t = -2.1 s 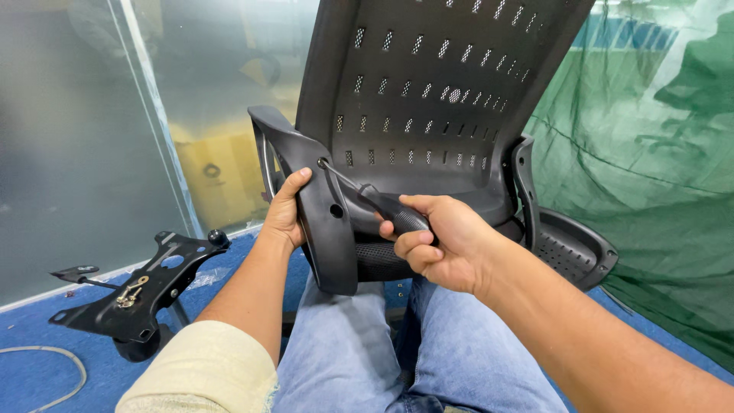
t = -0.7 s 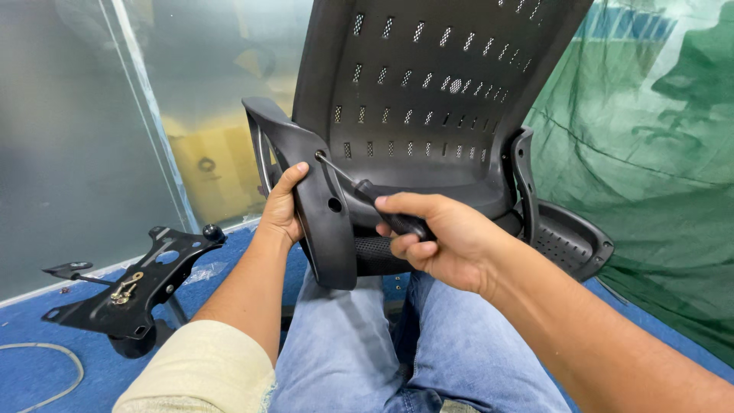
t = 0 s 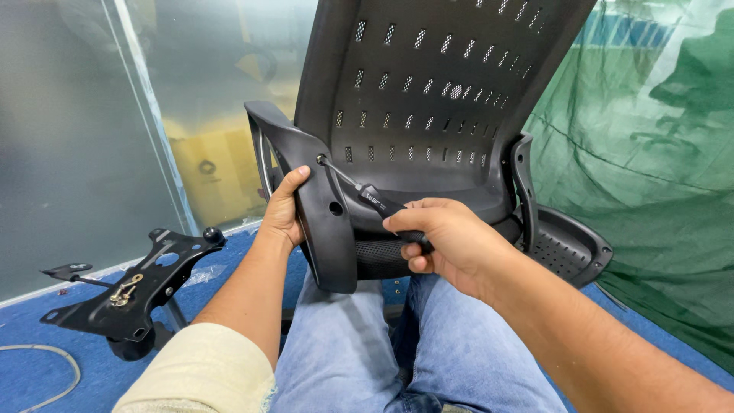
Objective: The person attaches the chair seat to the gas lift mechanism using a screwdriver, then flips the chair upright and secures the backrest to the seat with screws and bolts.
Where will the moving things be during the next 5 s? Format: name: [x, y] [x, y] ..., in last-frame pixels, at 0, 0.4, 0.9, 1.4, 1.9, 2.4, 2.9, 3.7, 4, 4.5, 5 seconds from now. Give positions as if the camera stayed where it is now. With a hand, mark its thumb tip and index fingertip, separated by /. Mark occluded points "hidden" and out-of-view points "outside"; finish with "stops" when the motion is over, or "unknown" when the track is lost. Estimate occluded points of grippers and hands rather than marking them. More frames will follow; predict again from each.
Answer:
black-handled screwdriver: [378, 201] [373, 192] [368, 201] [369, 202] [361, 206] [358, 207] [369, 201] [360, 207] [365, 208] [363, 197] [375, 209]
right hand: [391, 216]/[397, 224] [391, 188]/[372, 205] [381, 200]/[370, 225] [390, 204]/[376, 224] [384, 203]/[371, 224] [369, 205]/[364, 223] [378, 198]/[377, 219] [375, 216]/[354, 227] [378, 213]/[378, 228] [376, 185]/[360, 213] [385, 198]/[381, 223]

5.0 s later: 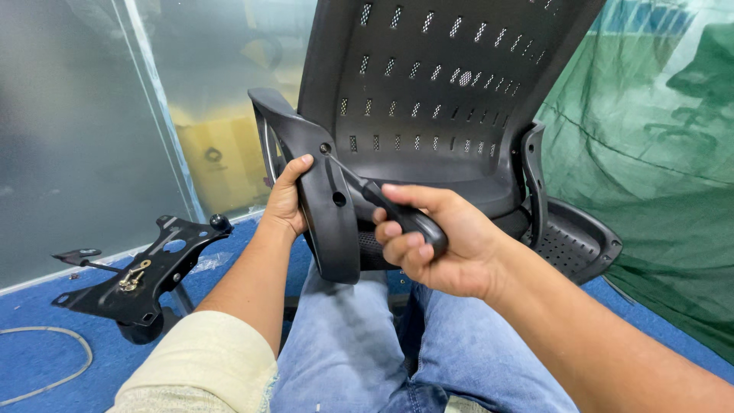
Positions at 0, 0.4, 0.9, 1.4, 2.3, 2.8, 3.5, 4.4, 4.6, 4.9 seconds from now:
black-handled screwdriver: [384, 201] [603, 160] [542, 188] [536, 168] [560, 226] [570, 228] [565, 227] [567, 212] [557, 216] [559, 217]
black chair seat with perforated backrest and armrests: [425, 128] [411, 134] [395, 148] [391, 137] [421, 147] [427, 147] [424, 149] [415, 146] [408, 150] [409, 150]
small metal bolt: hidden hidden hidden hidden hidden hidden hidden [431, 244] [477, 227] hidden
left hand: [308, 157]/[327, 158] [291, 163]/[311, 161] [268, 170]/[294, 172] [286, 182]/[294, 199] [289, 190]/[292, 203] [172, 256]/[169, 248] [158, 272]/[158, 270] [429, 248]/[432, 238] [484, 237]/[483, 234] [499, 230]/[498, 252]
right hand: [395, 189]/[390, 215] [561, 172]/[565, 169] [537, 172]/[522, 179] [525, 165]/[510, 153] [551, 193]/[538, 198] [562, 196]/[550, 200] [558, 193]/[547, 198] [554, 198]/[541, 199] [550, 201]/[540, 205] [549, 203]/[536, 203]

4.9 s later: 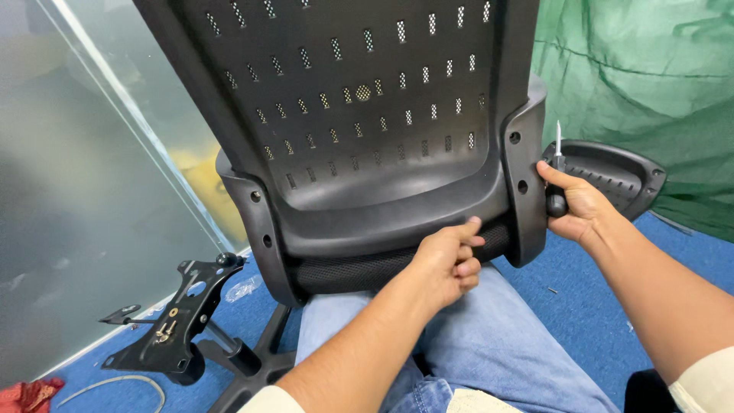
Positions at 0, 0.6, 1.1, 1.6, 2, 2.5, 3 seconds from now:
black-handled screwdriver: [556, 177] [550, 183] [555, 186] [567, 176] [571, 174] stops
small metal bolt: hidden hidden hidden [474, 240] [476, 202] [469, 206] hidden
left hand: [476, 215]/[482, 239] [459, 205]/[484, 227] [463, 206]/[491, 228] [473, 235]/[499, 235] [476, 200]/[472, 193] [467, 208]/[472, 199] [472, 190]/[466, 196]
right hand: [540, 164]/[527, 167] [537, 164]/[524, 168] [544, 161]/[529, 165] [555, 159]/[540, 163] stops

